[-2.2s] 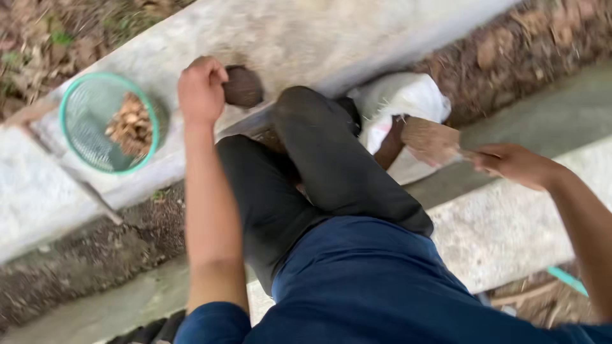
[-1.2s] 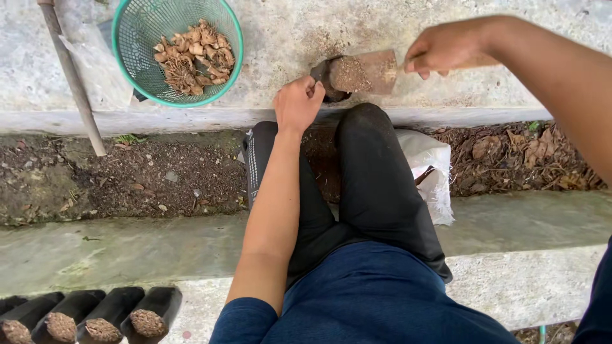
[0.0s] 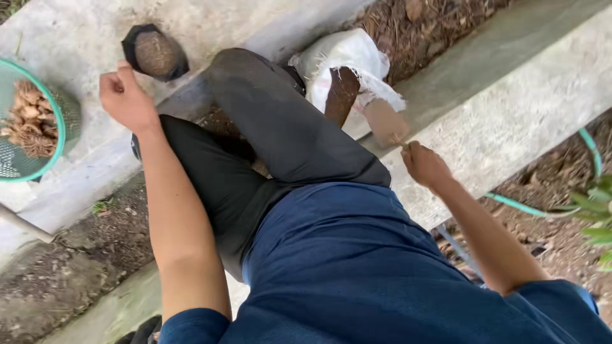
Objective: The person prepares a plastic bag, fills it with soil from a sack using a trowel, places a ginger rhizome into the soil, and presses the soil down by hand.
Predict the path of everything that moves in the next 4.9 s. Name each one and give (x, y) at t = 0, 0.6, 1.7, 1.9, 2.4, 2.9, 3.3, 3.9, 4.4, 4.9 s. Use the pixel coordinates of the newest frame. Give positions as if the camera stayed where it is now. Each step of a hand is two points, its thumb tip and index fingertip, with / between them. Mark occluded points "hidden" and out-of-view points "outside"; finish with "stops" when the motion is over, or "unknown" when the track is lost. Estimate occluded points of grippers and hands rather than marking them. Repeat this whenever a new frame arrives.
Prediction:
small black plastic planting bag: (155, 54) (159, 62) (156, 35) (162, 38) (152, 31) (152, 31) (151, 33) stops
rusty trowel with wooden handle: (386, 122) (343, 97) hidden hidden hidden hidden hidden hidden hidden hidden
left hand: (117, 62)/(125, 90) (122, 69)/(131, 94) (132, 44)/(142, 62) (136, 41)/(141, 59) (76, 44)/(115, 41) (90, 57)/(119, 43) (110, 57)/(129, 33) (109, 52)/(122, 31) (115, 60)/(127, 35) (97, 53)/(126, 25)
right hand: (404, 149)/(410, 153) (372, 123)/(375, 120) (173, 22)/(195, 37) (179, 25)/(200, 34) outside outside (182, 9)/(161, 4) (182, 15)/outside (179, 15)/(159, 5) (180, 38)/(175, 19)

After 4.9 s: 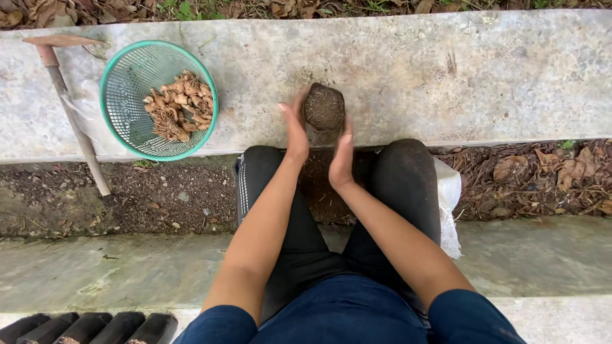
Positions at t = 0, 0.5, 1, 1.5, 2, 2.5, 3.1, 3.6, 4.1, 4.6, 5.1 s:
small black plastic planting bag: (323, 107) (327, 110) (333, 104) (334, 102) (333, 105) (333, 104) (329, 105) (335, 101) (330, 102) (331, 105) (337, 97)
left hand: (281, 102)/(307, 83) (291, 113)/(308, 91) (285, 109)/(295, 94) (312, 104)/(306, 118) (309, 109)/(305, 126) (312, 99)/(305, 109) (310, 105)/(293, 111) (328, 93)/(305, 96) (312, 108)/(302, 116) (307, 109)/(301, 118) (334, 134)/(344, 111)
right hand: (351, 130)/(350, 105) (355, 117)/(351, 91) (370, 111)/(364, 88) (355, 103)/(358, 123) (352, 102)/(360, 117) (352, 103)/(360, 125) (356, 97)/(367, 110) (354, 103)/(365, 121) (354, 102)/(360, 119) (354, 104)/(359, 115) (469, 179)/(471, 180)

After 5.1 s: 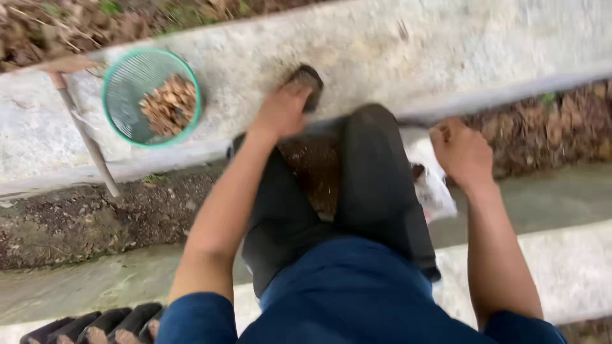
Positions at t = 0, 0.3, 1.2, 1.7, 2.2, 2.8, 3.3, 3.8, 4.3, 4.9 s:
rusty trowel with wooden handle: hidden (408, 187) (398, 191) (394, 193) (394, 192) (394, 191) (391, 187) (401, 186) (415, 190) (433, 209)
left hand: (304, 113)/(311, 93) (254, 146)/(260, 130) (262, 136)/(260, 132) (231, 146)/(233, 142) (214, 150)/(223, 147) (221, 147)/(230, 144) (220, 148)/(229, 146) (222, 150)/(232, 146) (206, 154)/(216, 149) (214, 152)/(224, 150)
right hand: (432, 134)/(437, 137) (431, 206)/(430, 209) (403, 202)/(411, 193) (399, 195)/(401, 196) (399, 200)/(405, 195) (391, 196)/(388, 199) (391, 197)/(390, 198) (416, 202)/(414, 200) (436, 214)/(435, 204) (461, 238)/(457, 228)

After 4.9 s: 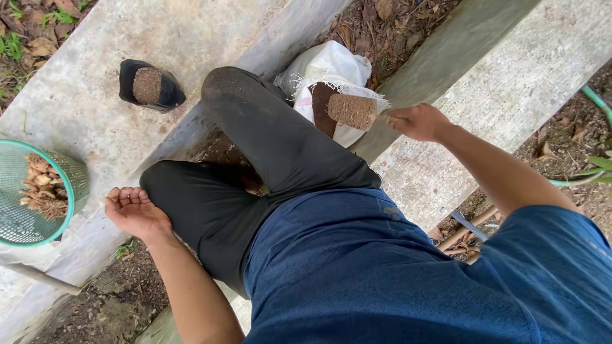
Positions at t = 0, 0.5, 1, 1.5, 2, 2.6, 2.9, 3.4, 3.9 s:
rusty trowel with wooden handle: (353, 111) (304, 57) (159, 65) (149, 64) (138, 69) (137, 72) (136, 70) (138, 61) (230, 40)
left hand: (106, 200)/(117, 191) (70, 120)/(90, 100) (84, 116)/(103, 71) (88, 104)/(112, 61) (88, 105)/(112, 59) (87, 105)/(110, 59) (88, 104)/(112, 59) (86, 106)/(110, 60) (75, 138)/(90, 90)
right hand: (389, 121)/(384, 113) (356, 60)/(349, 51) (194, 31)/(194, 24) (163, 27)/(174, 18) (145, 36)/(155, 22) (142, 40)/(149, 24) (140, 37)/(152, 24) (137, 25)/(150, 7) (283, 43)/(309, 48)

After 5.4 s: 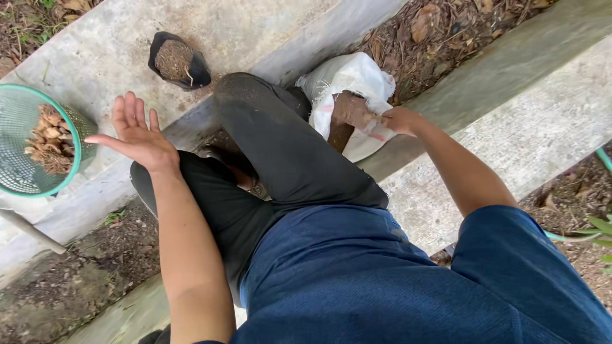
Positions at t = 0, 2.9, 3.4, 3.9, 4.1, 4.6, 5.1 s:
small black plastic planting bag: (179, 61) (189, 66) (185, 61) (194, 57) (192, 69) (187, 66) (196, 70)
rusty trowel with wooden handle: (354, 112) hidden hidden hidden (319, 1) (378, 126) (355, 123)
left hand: (92, 144)/(120, 96) (220, 72)/(154, 56) (216, 67)/(149, 52) (183, 79)/(190, 84) (182, 76)/(190, 84) (151, 58)/(175, 60) (187, 86)/(189, 61)

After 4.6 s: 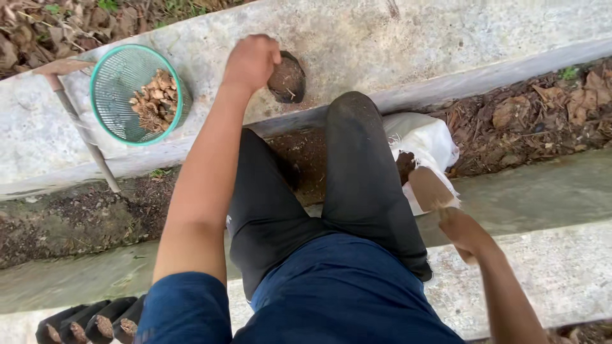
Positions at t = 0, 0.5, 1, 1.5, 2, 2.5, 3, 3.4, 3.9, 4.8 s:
rusty trowel with wooden handle: (430, 189) (407, 175) (454, 201) (402, 174) (396, 163) (431, 174) (441, 185) (448, 126) (296, 51) (275, 26)
left hand: (263, 63)/(280, 70) (280, 95)/(291, 74) (293, 98)/(293, 86) (287, 157)/(280, 150) (285, 151)/(280, 149) (289, 147)/(285, 145) (284, 148)/(282, 142) (291, 146)/(291, 138) (279, 144)/(279, 136) (271, 146)/(269, 138)
right hand: (439, 218)/(438, 213) (407, 185)/(409, 188) (468, 233)/(467, 223) (400, 190)/(401, 188) (394, 179)/(397, 180) (461, 198)/(459, 186) (479, 216)/(476, 202) (498, 160)/(499, 137) (347, 75)/(339, 57) (324, 63)/(318, 44)

